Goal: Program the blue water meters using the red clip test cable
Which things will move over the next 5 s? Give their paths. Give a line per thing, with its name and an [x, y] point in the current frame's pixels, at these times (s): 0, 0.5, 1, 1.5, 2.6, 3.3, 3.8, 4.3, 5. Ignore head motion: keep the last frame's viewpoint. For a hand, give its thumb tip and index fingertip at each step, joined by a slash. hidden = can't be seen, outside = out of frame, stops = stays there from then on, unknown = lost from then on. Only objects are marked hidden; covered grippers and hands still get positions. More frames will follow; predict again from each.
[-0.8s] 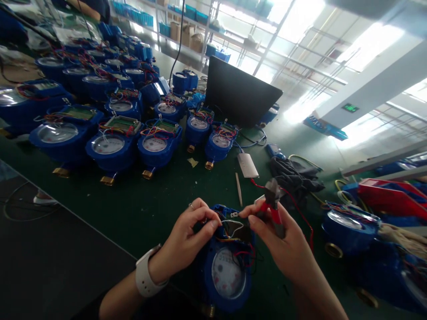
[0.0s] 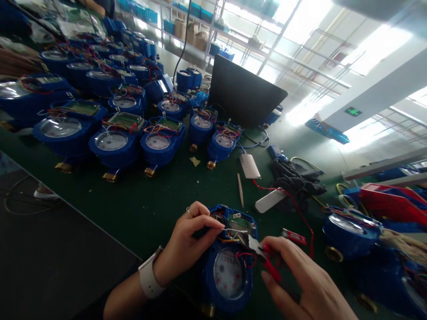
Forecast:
blue water meter: [230, 260] [230, 260] [230, 260] [230, 260] [231, 244] stops
red-handled wire cutters: [263, 255] [256, 253] [301, 255] [277, 280] stops
red clip test cable: [300, 213] [300, 213] [300, 213] [300, 213] [327, 211] [321, 208] [318, 203] stops
left hand: [218, 226]/[224, 230] [220, 231]/[225, 236] [216, 235]/[221, 240] [198, 240]/[203, 249] [249, 288]/[258, 290] [252, 295]/[258, 295] [252, 292]/[254, 292] [248, 289]/[250, 291] [246, 288]/[249, 290]
right hand: [271, 268]/[261, 247] [261, 269]/[252, 255] [292, 266]/[287, 247] [312, 275]/[307, 269] [272, 246]/[266, 236] [267, 247]/[262, 237] [264, 244]/[259, 235] stops

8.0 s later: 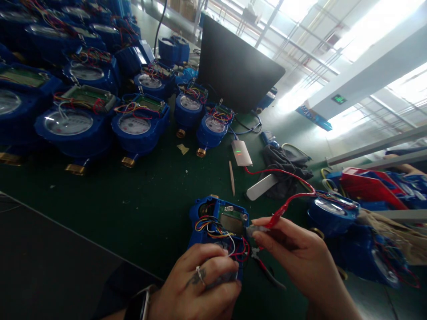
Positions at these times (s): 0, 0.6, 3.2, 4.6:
blue water meter: [219, 240] [219, 241] [176, 145] [170, 136]
red clip test cable: [312, 189] [312, 189] [282, 201] [282, 201]
blue water meter: [76, 123] [76, 123] [65, 115] hidden
blue water meter: [140, 123] [140, 123] [129, 122] [137, 107]
left hand: [235, 285]/[239, 288] [236, 285]/[241, 287] [130, 147]/[104, 122] unknown
right hand: [254, 233]/[252, 227] [253, 233]/[251, 227] [183, 140]/[190, 135] [203, 196]/[208, 165]

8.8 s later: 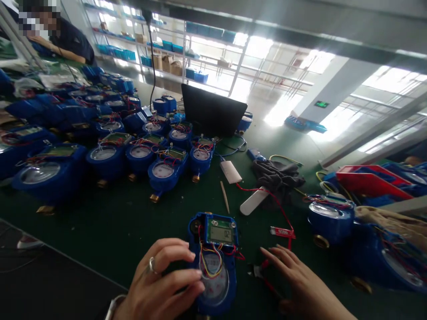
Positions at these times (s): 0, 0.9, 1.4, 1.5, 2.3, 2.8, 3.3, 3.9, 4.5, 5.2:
red-handled wire cutters: [267, 276] hidden hidden hidden [217, 269] [212, 269] [210, 269] [288, 265] [291, 275] [297, 266]
left hand: [193, 277]/[197, 276] [190, 283]/[200, 279] [190, 287]/[202, 283] [191, 286]/[200, 282] [188, 249]/[194, 253] [188, 249]/[193, 252] [189, 256]/[193, 259] [180, 282]/[179, 292] [178, 259]/[185, 252] [186, 261]/[184, 240]

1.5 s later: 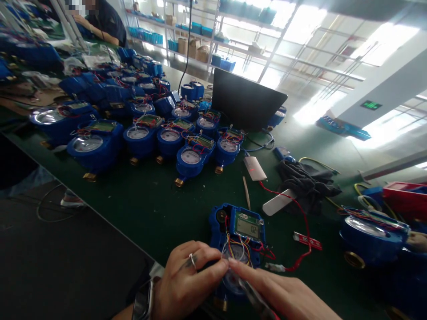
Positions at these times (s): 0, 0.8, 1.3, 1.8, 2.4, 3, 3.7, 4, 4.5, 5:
red-handled wire cutters: hidden [252, 260] [249, 259] [248, 259] [326, 274] [319, 284] [329, 278] [303, 271] stops
red clip test cable: [305, 218] [305, 218] [305, 218] [305, 218] [305, 218] [305, 218] [305, 218] [308, 223] [327, 210] [334, 212]
left hand: [222, 269]/[230, 268] [215, 235]/[220, 239] [215, 235]/[220, 238] [215, 241]/[221, 245] [210, 263]/[213, 272] [205, 242]/[214, 236] [213, 245]/[209, 226] [212, 247]/[208, 225] [216, 253]/[213, 229] [232, 263]/[219, 219]

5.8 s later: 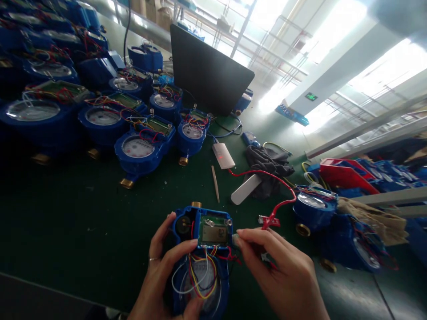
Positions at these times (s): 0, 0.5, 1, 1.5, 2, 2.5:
left hand: [193, 281]/[195, 245] [197, 284]/[184, 235] [201, 290]/[174, 230] [201, 294]/[176, 230] stops

